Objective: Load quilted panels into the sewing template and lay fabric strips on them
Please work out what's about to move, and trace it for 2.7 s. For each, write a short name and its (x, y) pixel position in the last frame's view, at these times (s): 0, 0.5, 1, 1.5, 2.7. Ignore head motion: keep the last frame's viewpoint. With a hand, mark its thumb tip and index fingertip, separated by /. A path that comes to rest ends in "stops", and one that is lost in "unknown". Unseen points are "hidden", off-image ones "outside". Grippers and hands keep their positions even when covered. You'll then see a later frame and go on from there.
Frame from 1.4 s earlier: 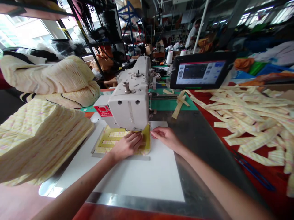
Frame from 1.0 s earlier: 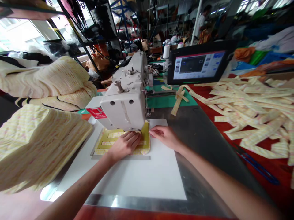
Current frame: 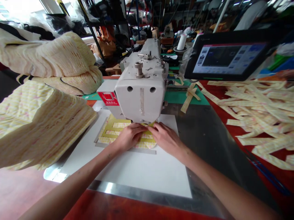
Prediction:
right hand: (154, 133)/(148, 128) (153, 135)/(147, 129) (153, 136)/(148, 131) (159, 132)/(152, 128) (162, 135)/(159, 136)

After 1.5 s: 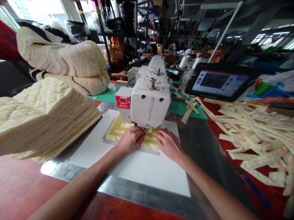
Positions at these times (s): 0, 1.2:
right hand: (158, 138)/(152, 134) (161, 141)/(158, 142)

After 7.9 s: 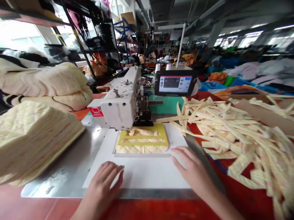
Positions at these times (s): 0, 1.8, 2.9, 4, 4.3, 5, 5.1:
yellow quilted panel: (142, 142) (93, 194) hidden hidden hidden hidden hidden
yellow fabric strip: (142, 131) (70, 190) hidden hidden hidden hidden hidden
yellow quilted panel: (25, 122) (25, 122) (8, 129) (115, 163) (145, 173) (144, 143) (144, 142)
left hand: (121, 174)/(127, 170) (96, 196)/(111, 178) (16, 141)/(13, 139) unknown
right hand: (174, 157)/(172, 150) (92, 171)/(98, 174) unknown

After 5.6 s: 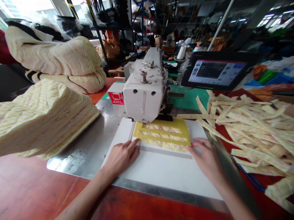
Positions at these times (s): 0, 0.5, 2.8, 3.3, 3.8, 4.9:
yellow fabric strip: (194, 116) (194, 116) (194, 116) (199, 105) (166, 171) (168, 200)
left hand: (137, 148)/(139, 140) (137, 150)/(138, 147) unknown
right hand: (188, 146)/(191, 147) (189, 146)/(191, 146) (201, 153)/(196, 153) (200, 103)/(198, 103) (171, 182)/(163, 168) (168, 167)/(166, 167)

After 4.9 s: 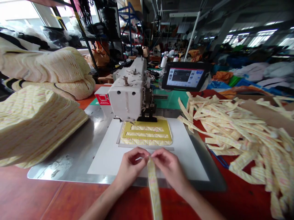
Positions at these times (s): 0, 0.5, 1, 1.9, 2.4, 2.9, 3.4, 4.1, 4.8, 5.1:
yellow fabric strip: (154, 188) (153, 189) (165, 169) (147, 128) (153, 127) (154, 127) (152, 125) (154, 128) (135, 127) (124, 127)
left hand: (150, 156)/(149, 158) (149, 156)/(147, 156) (141, 155)/(140, 152) (125, 135)/(131, 131) (130, 134)/(135, 129) (131, 135)/(134, 131) (129, 133)/(131, 131) (132, 138)/(133, 134) (117, 137)/(117, 140) (116, 140)/(117, 143)
right hand: (152, 157)/(151, 158) (151, 154)/(150, 156) (149, 141)/(151, 140) (135, 131)/(130, 131) (142, 131)/(136, 128) (145, 132)/(137, 129) (143, 131)/(137, 125) (147, 132)/(146, 127) (148, 129)/(147, 129) (147, 130)/(146, 130)

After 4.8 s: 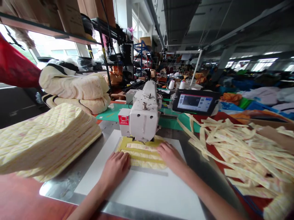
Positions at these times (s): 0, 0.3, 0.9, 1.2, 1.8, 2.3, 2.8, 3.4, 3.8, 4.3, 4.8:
yellow fabric strip: (146, 147) (136, 146) (132, 145) (129, 145) (132, 145) (133, 145) (131, 142) (128, 142) (128, 144) (129, 142) (130, 143)
left hand: (128, 157)/(128, 161) (128, 160)/(128, 164) (141, 150)/(141, 149) (137, 151)/(135, 152) (139, 153)/(138, 151) (148, 156)/(149, 154) (144, 152)/(144, 150) (145, 154)/(144, 153) (139, 154)/(147, 150) (136, 153)/(143, 149) (135, 154)/(143, 149)
right hand: (159, 150)/(157, 150) (158, 151)/(156, 151) (145, 149)/(145, 148) (139, 152)/(139, 151) (142, 152)/(141, 153) (149, 156)/(148, 153) (157, 157)/(155, 154) (157, 157)/(154, 156) (153, 154)/(149, 153) (148, 152)/(143, 146) (149, 156)/(144, 150)

